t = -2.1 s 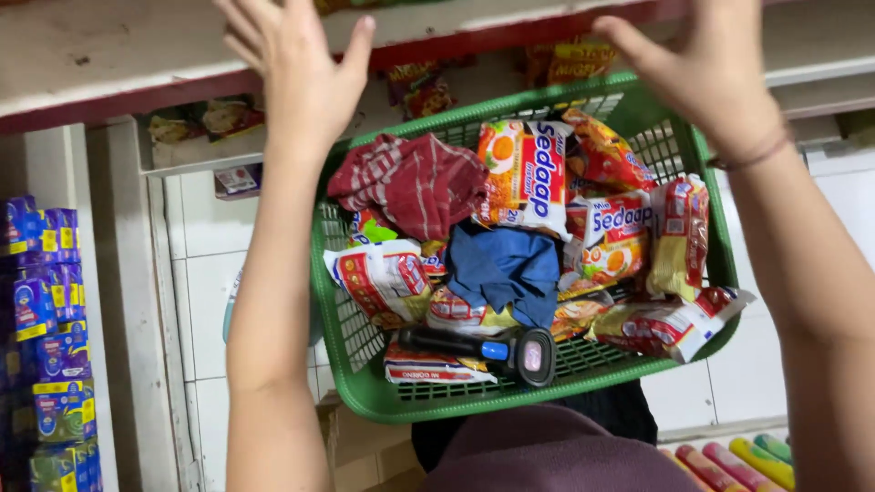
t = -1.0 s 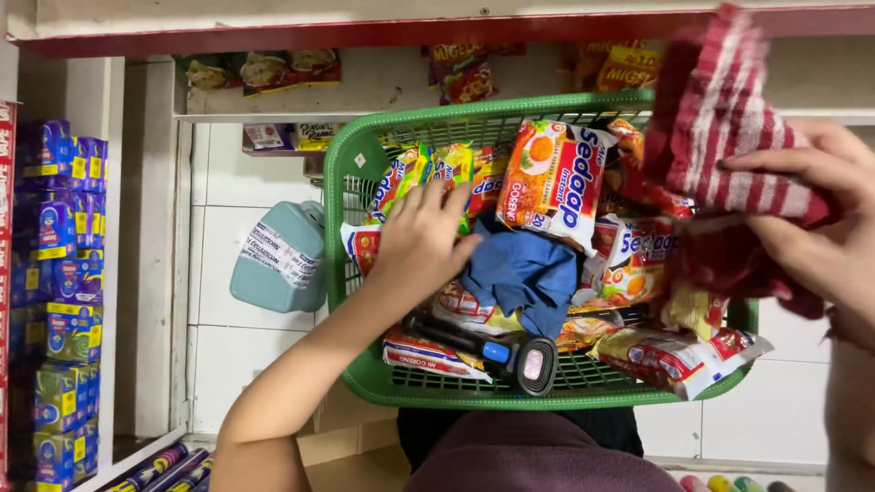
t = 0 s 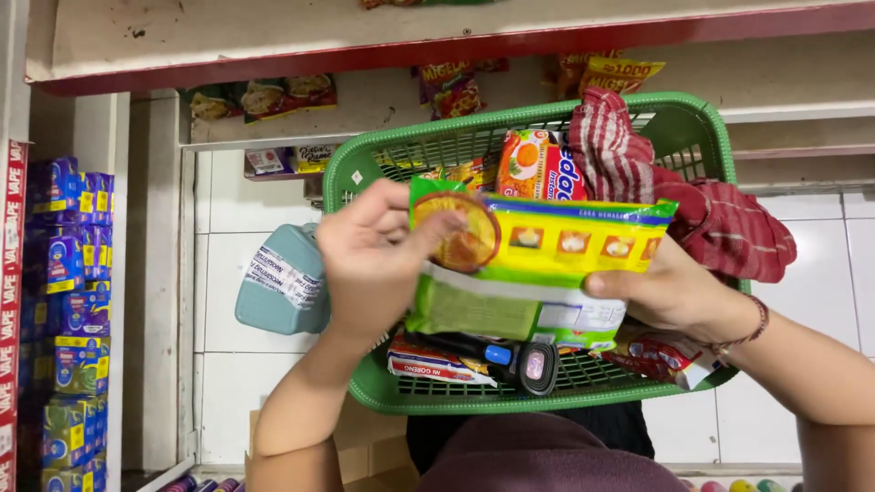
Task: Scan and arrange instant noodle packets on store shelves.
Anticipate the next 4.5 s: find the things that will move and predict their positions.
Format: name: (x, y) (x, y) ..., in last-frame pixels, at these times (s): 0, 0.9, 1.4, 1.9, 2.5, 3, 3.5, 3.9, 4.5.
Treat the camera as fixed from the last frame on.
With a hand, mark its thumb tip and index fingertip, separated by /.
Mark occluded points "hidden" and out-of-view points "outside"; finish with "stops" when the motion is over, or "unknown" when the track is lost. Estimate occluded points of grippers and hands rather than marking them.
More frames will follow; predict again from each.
green and yellow noodle packet: (530, 267) (617, 130) (652, 113) (646, 109) (654, 113) (553, 166) (584, 54) outside outside
black barcode scanner: (503, 358) (512, 360) (550, 392) (571, 404) (549, 346) (535, 359) stops
left hand: (457, 222)/(444, 200) (466, 377)/(487, 337) (525, 460)/(546, 380) (538, 477)/(562, 411) (508, 390)/(517, 327) (576, 329)/(519, 204) (521, 118)/(514, 52) outside (443, 16)/outside
right hand: (589, 288)/(562, 231) (637, 186)/(602, 137) (651, 175)/(636, 123) (651, 168)/(641, 118) (647, 178)/(633, 127) (576, 305)/(583, 184) (627, 100)/(625, 44) outside outside

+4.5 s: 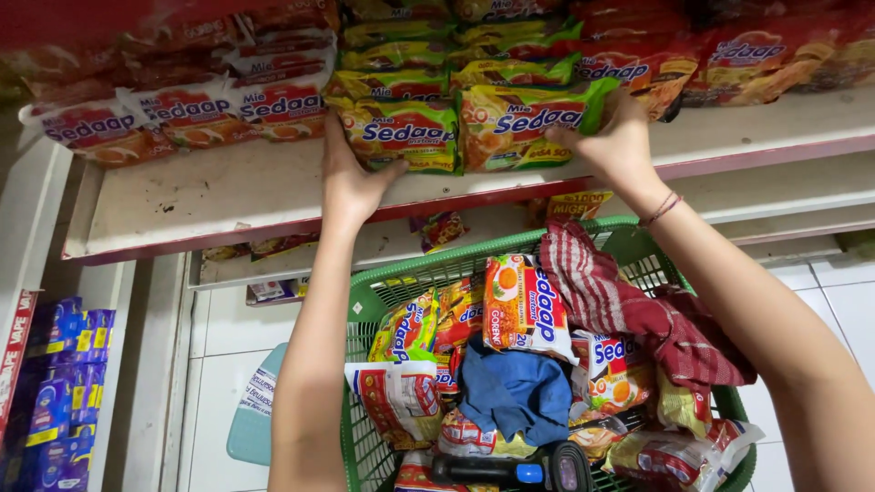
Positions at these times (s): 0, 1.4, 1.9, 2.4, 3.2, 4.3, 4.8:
green and yellow noodle packet: (533, 127) hidden (489, 132) (503, 153) stops
green and yellow noodle packet: (406, 328) (406, 328) (380, 326) (384, 301) (555, 362) (625, 305) (647, 284)
black barcode scanner: (530, 470) (530, 470) (530, 470) (530, 470) (530, 470) (529, 452) (532, 459)

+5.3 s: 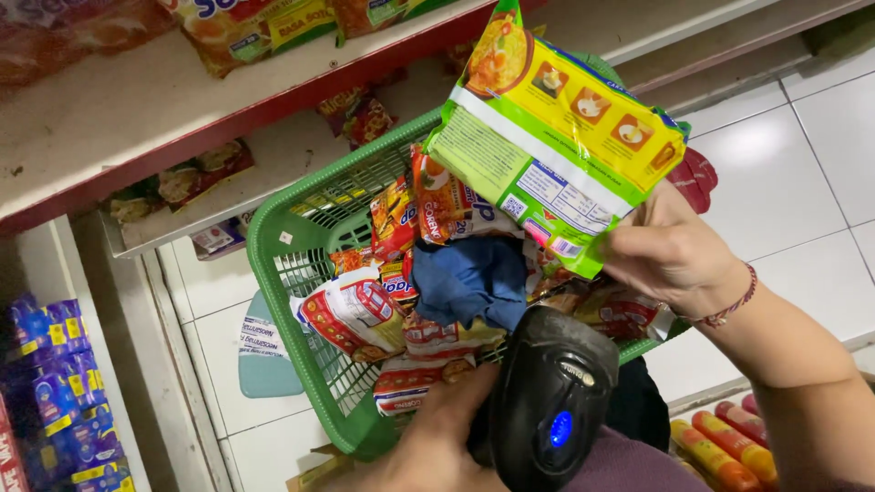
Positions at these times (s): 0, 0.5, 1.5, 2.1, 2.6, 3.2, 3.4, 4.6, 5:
green and yellow noodle packet: (558, 141) (555, 140) (533, 151) (320, 110) (264, 32) (264, 44) (257, 37) hidden hidden
black barcode scanner: (547, 396) (538, 405) (494, 394) stops
left hand: (528, 467)/(513, 375) (511, 454)/(497, 379) (521, 373)/(492, 302) (313, 177)/(271, 112) (259, 76)/(228, 54) (296, 77)/outside (284, 69)/(166, 13) (454, 287)/(433, 215) (423, 308)/(407, 229)
right hand: (602, 245)/(567, 164) (600, 243)/(560, 166) (564, 246)/(540, 168) (397, 126)/outside (332, 22)/outside outside outside unknown

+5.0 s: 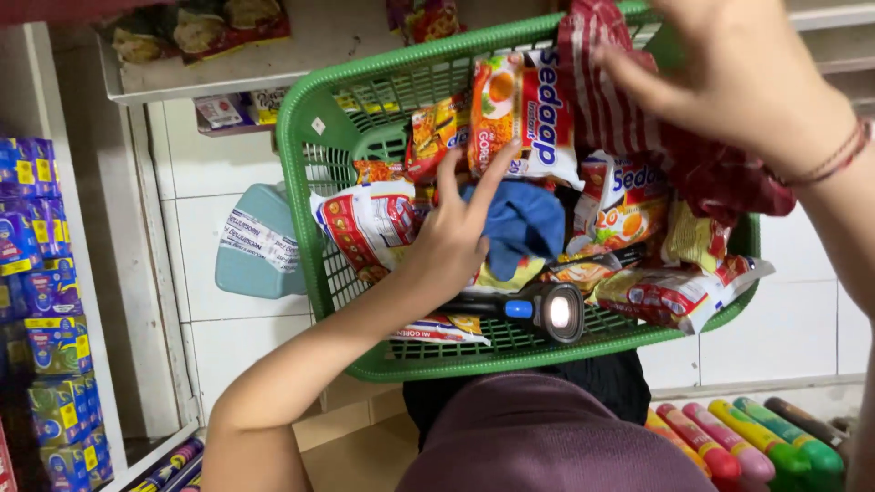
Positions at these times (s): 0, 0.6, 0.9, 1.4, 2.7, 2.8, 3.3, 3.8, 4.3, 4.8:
blue cloth: (520, 225) (353, 221) (364, 198) (576, 179) (630, 130) (557, 86) (597, 177) (602, 203) (592, 252) (540, 195)
white and red noodle packet: (524, 116) (537, 107) (535, 109) (693, 206) (605, 205) (595, 196) (689, 138) (626, 222) (706, 134) (645, 158)
left hand: (483, 240)/(507, 151) (279, 227)/(332, 173) (344, 212)/(322, 145) (566, 234)/(589, 142) (571, 164)/(605, 128) (508, 129)/(540, 80) (600, 239)/(609, 218) (623, 276)/(633, 221) (578, 302)/(565, 290) (589, 261)/(509, 156)
right hand: (608, 65)/(607, 3) (547, 153)/(504, 103) (560, 148)/(520, 101) (703, 213)/(719, 73) (625, 179)/(590, 173) (644, 171)/(603, 160) (811, 92)/(683, 68) (596, 232)/(552, 216) outside/(767, 45) outside/(752, 41)

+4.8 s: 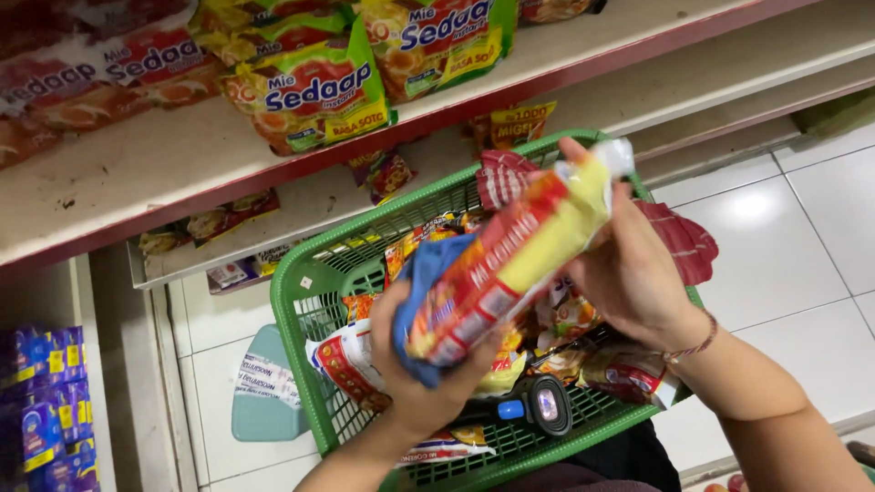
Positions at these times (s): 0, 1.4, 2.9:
blue cloth: (431, 303) (476, 270) (436, 360)
white and red noodle packet: (513, 253) (554, 310) (686, 218)
left hand: (492, 342)/(406, 278) (506, 335)/(516, 291) (496, 302)/(499, 251)
right hand: (632, 183)/(561, 157) (537, 315)/(531, 281) (786, 209)/(730, 174)

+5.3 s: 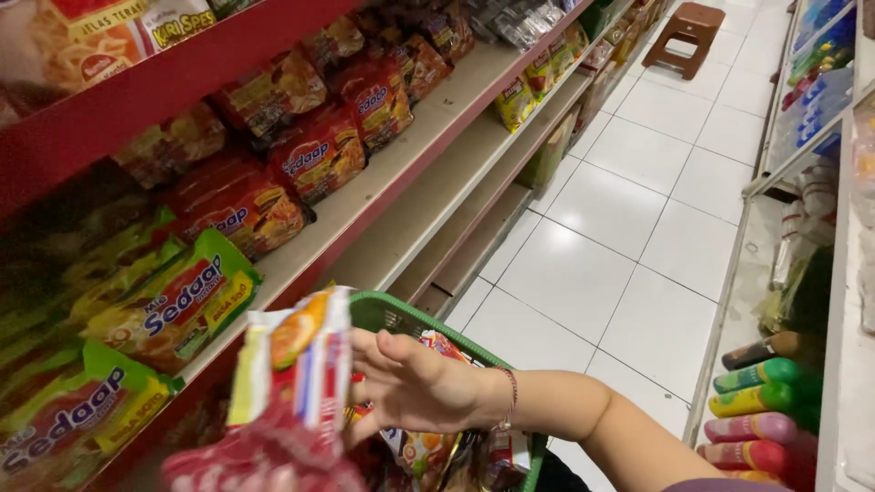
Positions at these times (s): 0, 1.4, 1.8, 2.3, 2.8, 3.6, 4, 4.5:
red striped cloth: (267, 462) outside outside stops
white and red noodle packet: (294, 369) (356, 362) (365, 404) (275, 416) (274, 456) (297, 454) (293, 433) (293, 382)
left hand: (399, 443)/(411, 422) outside outside/(261, 454) (274, 491)/(217, 459) outside/(256, 484) outside outside outside
right hand: (374, 331)/(309, 342) (397, 299)/(349, 306) (376, 393)/(345, 361) (391, 409)/(312, 405) outside/(328, 433) (381, 471)/(341, 398) (378, 458)/(337, 387) (370, 427)/(333, 349)

